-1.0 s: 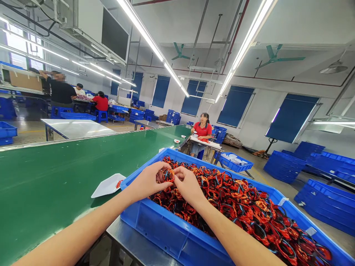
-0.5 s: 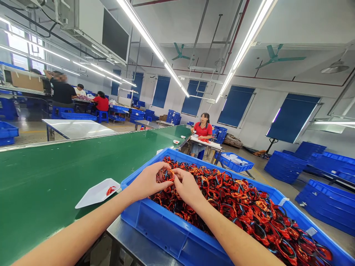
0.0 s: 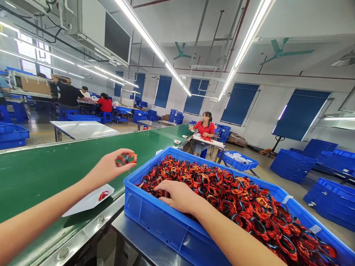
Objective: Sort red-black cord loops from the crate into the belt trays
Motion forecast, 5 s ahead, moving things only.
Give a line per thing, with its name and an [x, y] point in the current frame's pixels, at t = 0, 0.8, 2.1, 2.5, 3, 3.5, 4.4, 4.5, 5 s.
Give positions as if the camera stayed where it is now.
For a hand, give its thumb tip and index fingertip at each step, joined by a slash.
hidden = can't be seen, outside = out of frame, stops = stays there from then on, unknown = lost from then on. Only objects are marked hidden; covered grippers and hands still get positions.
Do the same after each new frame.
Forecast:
red-black cord loop: [128, 158] [48, 220] outside outside hidden hidden hidden hidden hidden
red-black cord loop: hidden hidden hidden hidden [162, 179] [161, 178] [162, 178] [162, 178] [157, 173]
left hand: [135, 165]/[134, 155] [58, 222]/[70, 208] [160, 178]/[159, 182] [161, 182]/[163, 184] [161, 179]/[161, 182] [162, 180]/[159, 184] [162, 178]/[159, 181] [162, 178]/[159, 181] [158, 171]/[156, 174]
right hand: [161, 201]/[153, 192] [159, 208]/[154, 204] [160, 189]/[161, 193] [165, 181]/[163, 180] [163, 181]/[162, 176] [165, 181]/[162, 177] [165, 180]/[162, 176] [165, 181]/[162, 176] [167, 178]/[165, 168]

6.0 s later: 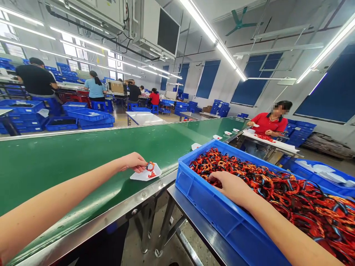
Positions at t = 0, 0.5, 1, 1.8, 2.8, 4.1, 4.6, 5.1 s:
red-black cord loop: [150, 167] [137, 175] hidden hidden hidden hidden hidden hidden
red-black cord loop: hidden hidden hidden [207, 153] [179, 142] hidden hidden hidden
left hand: [151, 166]/[146, 169] [153, 158]/[149, 161] [193, 163]/[195, 166] [206, 155]/[205, 154] [180, 143]/[179, 145] [208, 157]/[213, 153] [212, 155]/[212, 150] [211, 149]/[212, 149]

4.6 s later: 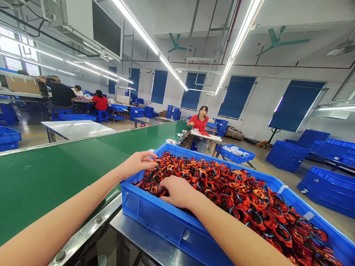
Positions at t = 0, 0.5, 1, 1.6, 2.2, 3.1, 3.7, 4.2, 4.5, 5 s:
red-black cord loop: hidden hidden hidden hidden [150, 164] [117, 155] [109, 185] hidden hidden hidden
left hand: [158, 166]/[158, 160] [156, 160]/[159, 159] [157, 164]/[155, 163] [157, 169]/[151, 165] [158, 165]/[149, 166] [128, 155]/[123, 158] [141, 162]/[144, 163] [161, 169]/[159, 171] unknown

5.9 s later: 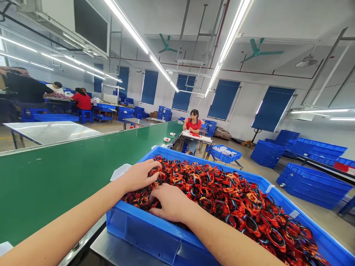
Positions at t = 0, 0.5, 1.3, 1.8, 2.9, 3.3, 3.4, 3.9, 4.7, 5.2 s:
red-black cord loop: hidden hidden hidden [96, 168] [20, 219] outside outside outside hidden hidden
left hand: [159, 173]/[162, 169] [157, 169]/[157, 172] [159, 169]/[153, 178] [107, 152]/[110, 163] [47, 187]/[50, 206] [42, 196]/[31, 229] [46, 207]/[16, 242] [118, 190]/[120, 189] [144, 185]/[146, 177] [144, 182]/[148, 173]
right hand: [150, 212]/[151, 205] [151, 212]/[151, 207] [151, 212]/[150, 206] [152, 212]/[151, 209] [152, 212]/[151, 211] [152, 213]/[152, 211] [152, 213]/[152, 211] [152, 212]/[151, 210] [152, 211]/[151, 207] [151, 192]/[154, 178]

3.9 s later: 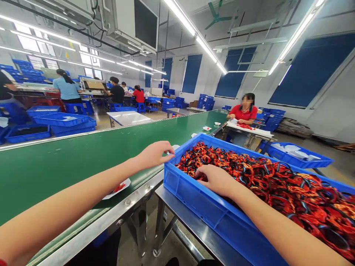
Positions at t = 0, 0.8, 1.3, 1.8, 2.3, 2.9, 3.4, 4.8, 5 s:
red-black cord loop: hidden hidden hidden [193, 159] [191, 155] [156, 148] [126, 179] hidden hidden
left hand: [173, 156]/[174, 157] [192, 158]/[193, 153] [193, 155]/[195, 150] [193, 153]/[194, 154] [191, 149]/[190, 150] [154, 145]/[156, 148] [137, 168]/[136, 169] [196, 171]/[198, 157] [197, 171]/[198, 161]
right hand: [198, 181]/[196, 180] [198, 180]/[196, 177] [197, 165]/[200, 155] [196, 165]/[193, 155] [198, 163]/[196, 160] [196, 170]/[195, 168] [196, 171]/[194, 169] [199, 154]/[197, 173] [199, 155]/[197, 174]

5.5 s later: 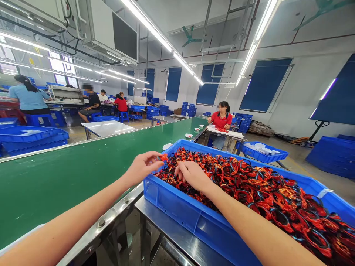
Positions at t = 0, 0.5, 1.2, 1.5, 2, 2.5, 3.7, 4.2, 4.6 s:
red-black cord loop: [162, 158] [129, 175] [116, 184] [116, 184] [116, 184] hidden hidden hidden hidden
red-black cord loop: hidden hidden hidden hidden [174, 164] [174, 158] [174, 161] [138, 156] [123, 176]
left hand: [162, 162]/[162, 158] [133, 176]/[130, 172] [173, 172]/[176, 169] [175, 178]/[176, 173] [175, 170]/[176, 162] [173, 159]/[173, 163] [172, 165]/[171, 168] [136, 159]/[135, 161] [122, 176]/[121, 176]
right hand: [177, 162]/[175, 177] [179, 179]/[171, 174] [182, 173]/[178, 172] [182, 168]/[178, 163] [180, 164]/[175, 159] [179, 164]/[175, 155] [180, 155]/[177, 167] [179, 182]/[174, 179] [181, 183]/[177, 179]

